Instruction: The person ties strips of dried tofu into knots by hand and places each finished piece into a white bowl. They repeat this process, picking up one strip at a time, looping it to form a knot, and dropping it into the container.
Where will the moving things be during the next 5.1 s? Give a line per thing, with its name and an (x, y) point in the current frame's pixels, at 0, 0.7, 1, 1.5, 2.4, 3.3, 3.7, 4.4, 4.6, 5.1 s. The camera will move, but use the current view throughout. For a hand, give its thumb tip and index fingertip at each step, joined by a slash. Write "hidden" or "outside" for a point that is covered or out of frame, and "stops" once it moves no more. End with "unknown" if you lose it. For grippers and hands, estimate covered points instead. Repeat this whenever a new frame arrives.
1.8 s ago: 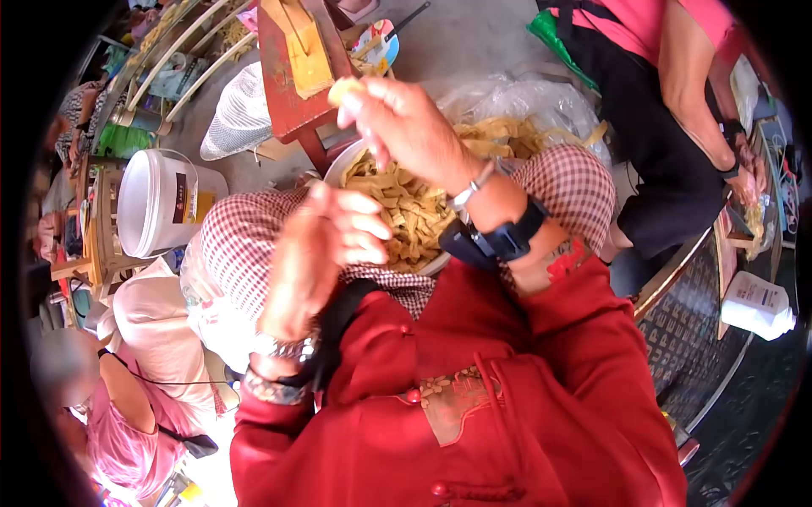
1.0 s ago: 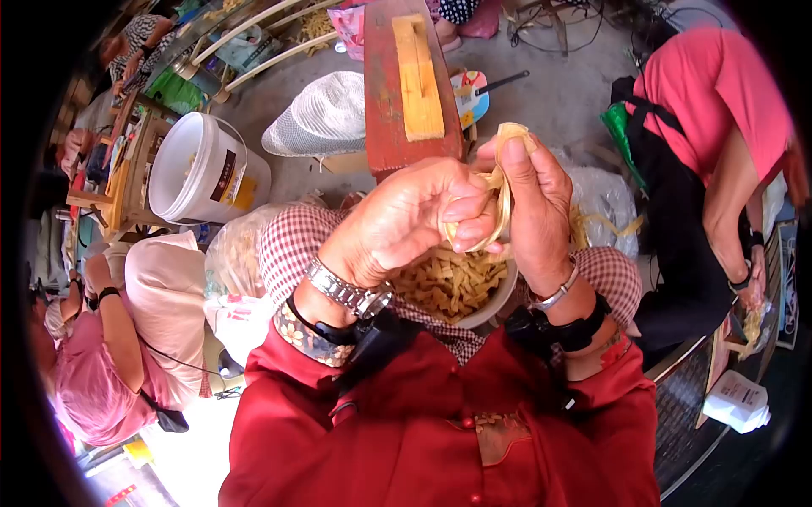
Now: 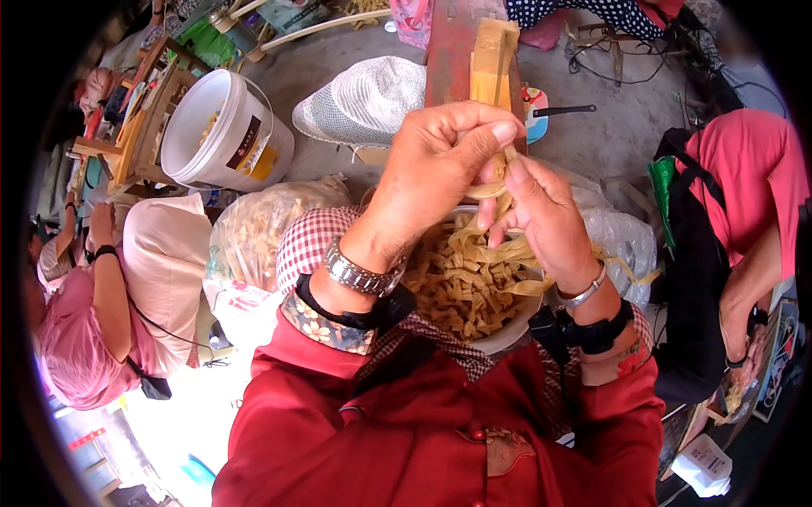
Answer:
long dried tofu strip: (497, 190) (516, 213) (506, 184) (503, 171) (528, 78) (412, 315) (527, 239) (526, 231) (551, 227) (531, 229)
left hand: (507, 133)/(519, 141) (533, 157)/(535, 146) (479, 108)/(537, 158) (439, 85)/(514, 129) (487, 39)/(494, 53) (537, 221)/(519, 227) (524, 224)/(528, 235) (553, 224)/(541, 188) (558, 214)/(562, 197) (540, 175)/(554, 195)
right hand: (518, 157)/(479, 174) (537, 176)/(504, 196) (571, 178)/(538, 163) (549, 215)/(546, 220) (578, 100)/(582, 119) (444, 319)/(473, 303) (548, 208)/(544, 209) (553, 235)/(539, 215) (555, 220)/(539, 205) (564, 188)/(547, 173)

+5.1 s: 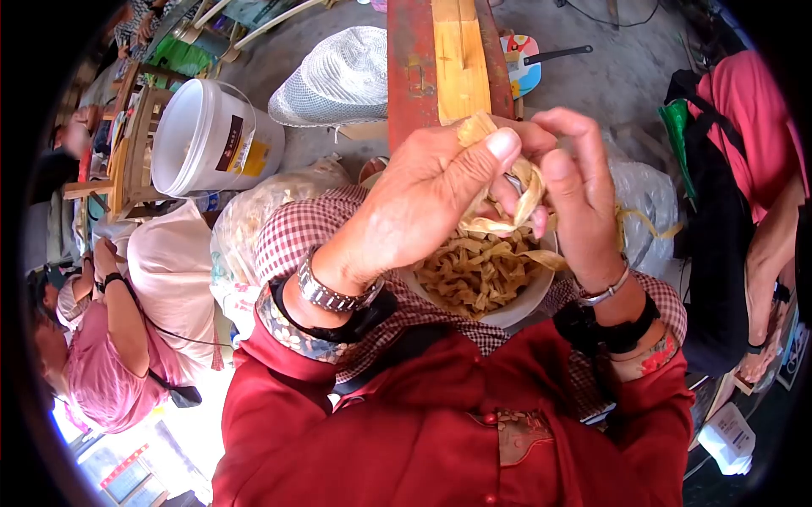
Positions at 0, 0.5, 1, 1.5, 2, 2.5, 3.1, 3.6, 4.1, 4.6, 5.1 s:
long dried tofu strip: (518, 196) (530, 161) (502, 173) (492, 37) (500, 53) (516, 266) (534, 153) (521, 199) (539, 193) (527, 187) (552, 177)
left hand: (511, 127)/(544, 151) (424, 69)/(513, 117) (512, 146)/(500, 143) outside/(429, 6) (406, 23)/(403, 45) (560, 257)/(546, 261) (514, 177)/(525, 175) (523, 169)/(526, 156) (546, 183)/(561, 134) (534, 131)/(559, 137) (456, 88)/(537, 121)
right hand: (555, 141)/(533, 124) (610, 144)/(584, 153) (511, 176)/(501, 174) (559, 58)/(565, 90) (525, 62)/(533, 78) (405, 356)/(412, 344) (552, 163)/(548, 159) (541, 151)/(520, 177) (563, 178)/(553, 172) (550, 179)/(565, 149) (612, 162)/(594, 171)

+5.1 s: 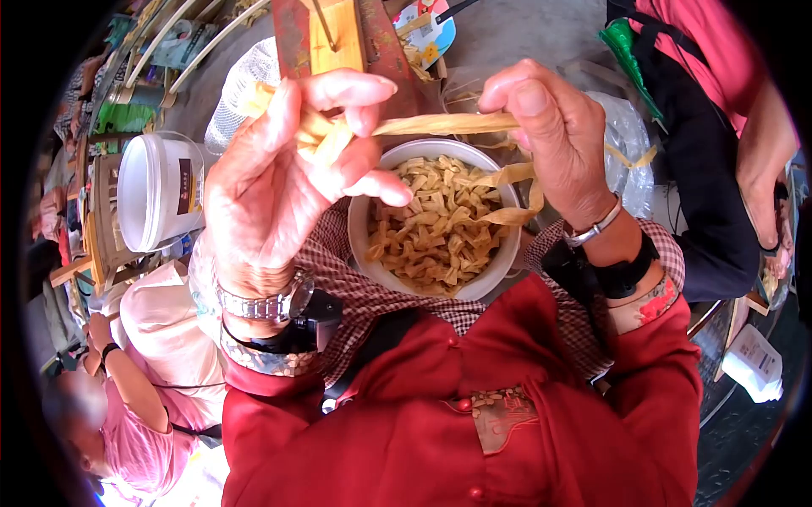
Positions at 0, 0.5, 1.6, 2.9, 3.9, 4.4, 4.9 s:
long dried tofu strip: (425, 124) (392, 121) (338, 50) (391, 155) (387, 139) (378, 155) (393, 131)
left hand: (273, 80)/(378, 71) (357, 91)/(376, 92) (279, 56)/(278, 103) (385, 127)/(372, 109) (406, 133)/(405, 66) (316, 78)/(419, 97) (361, 94)/(366, 98)
right hand: (502, 83)/(495, 103) (421, 111)/(429, 122) (366, 54)/(391, 79) (394, 101)/(400, 138) (418, 103)/(410, 132) (505, 69)/(468, 96) (423, 122)/(417, 126)

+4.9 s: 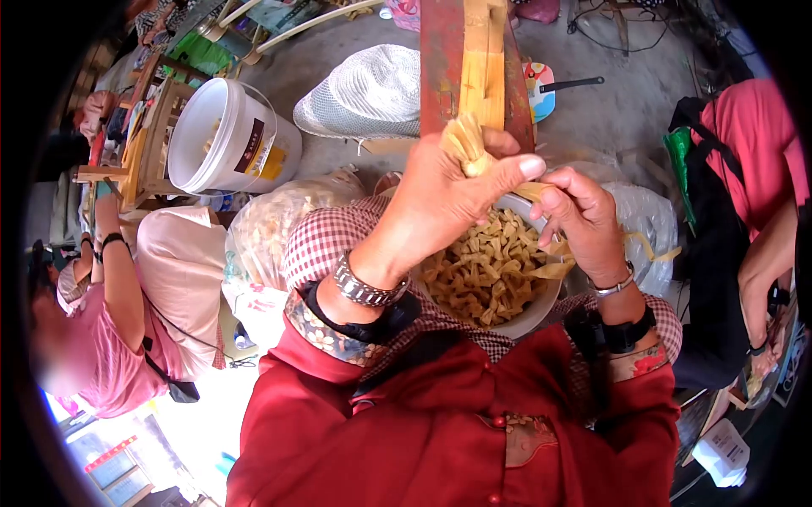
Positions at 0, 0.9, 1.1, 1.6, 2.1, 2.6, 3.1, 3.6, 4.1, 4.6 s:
long dried tofu strip: (527, 190) (504, 27) (514, 96) (540, 238) (576, 209) (546, 171) (537, 215) (555, 254) (551, 249) (583, 210)
left hand: (530, 159)/(520, 158) outside/(467, 7) (443, 59)/(443, 67) (549, 214)/(522, 247) (553, 233)/(551, 234) (548, 177)/(556, 165) (556, 223)/(557, 178) (565, 267)/(582, 232) (574, 237)/(577, 246) (537, 139)/(587, 195)
right hand: (545, 191)/(535, 189) (556, 37)/(558, 51) (533, 99)/(543, 112) (438, 319)/(454, 307) (521, 281)/(522, 273) (553, 170)/(541, 191) (532, 240)/(549, 215) (551, 263)/(567, 245) (557, 268)/(556, 194) (644, 211)/(599, 196)

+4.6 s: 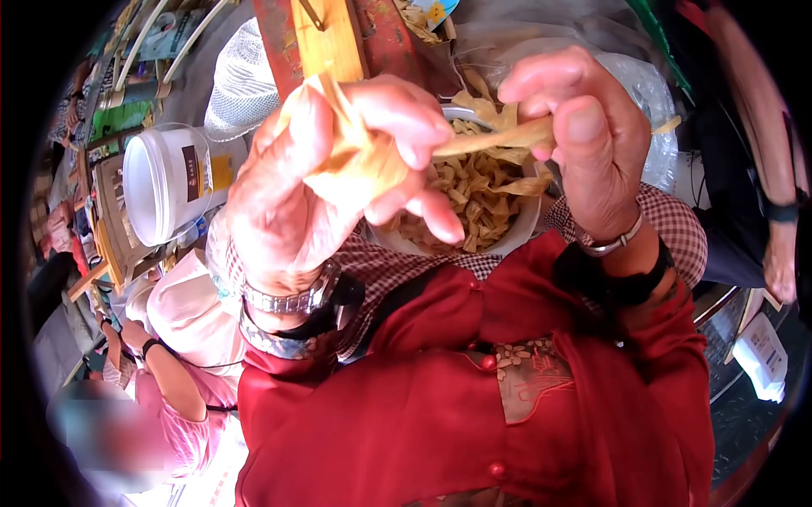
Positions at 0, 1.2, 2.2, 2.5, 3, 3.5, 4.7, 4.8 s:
long dried tofu strip: (450, 146) (346, 83) outside (295, 112) (321, 323) (423, 112) (400, 127) (401, 93)
dried tofu knot: hidden hidden (228, 12) (368, 154) (451, 55) hidden hidden hidden
left hand: (283, 95)/(434, 123) (246, 64)/(263, 58) outside/(258, 6) (344, 119)/(356, 147) (453, 105)/(468, 121) (390, 97)/(380, 84) (303, 51)/(438, 58) (234, 55)/(373, 28)
right hand: (585, 106)/(512, 92) (467, 106)/(467, 97) outside (348, 110)/(358, 102) (367, 277)/(378, 263) (431, 49)/(448, 98) (498, 45)/(458, 45) (538, 39)/(510, 66)

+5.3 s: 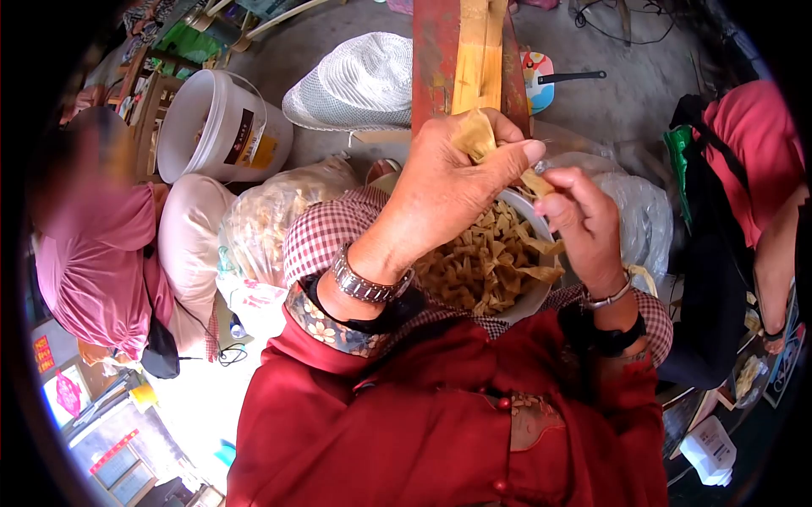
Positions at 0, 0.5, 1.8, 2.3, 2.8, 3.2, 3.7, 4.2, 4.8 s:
long dried tofu strip: (533, 181) (523, 52) (566, 200) (541, 205) (558, 190) (543, 215) (550, 170) (519, 168) (512, 71)
left hand: (537, 146)/(525, 153) (469, 13)/(471, 24) (553, 205)/(561, 206) (534, 191)/(534, 177) (581, 205)/(592, 157) (552, 150)/(584, 185) (526, 119)/(534, 147) (467, 109)/(478, 112) (435, 38)/(432, 45)
right hand: (543, 196)/(543, 194) (587, 88)/(586, 92) (586, 180)/(574, 178) (553, 180)/(546, 199) (578, 181)/(558, 187) (564, 196)/(578, 148) (571, 194)/(577, 189) (565, 191)/(567, 215) (538, 79)/(550, 88)

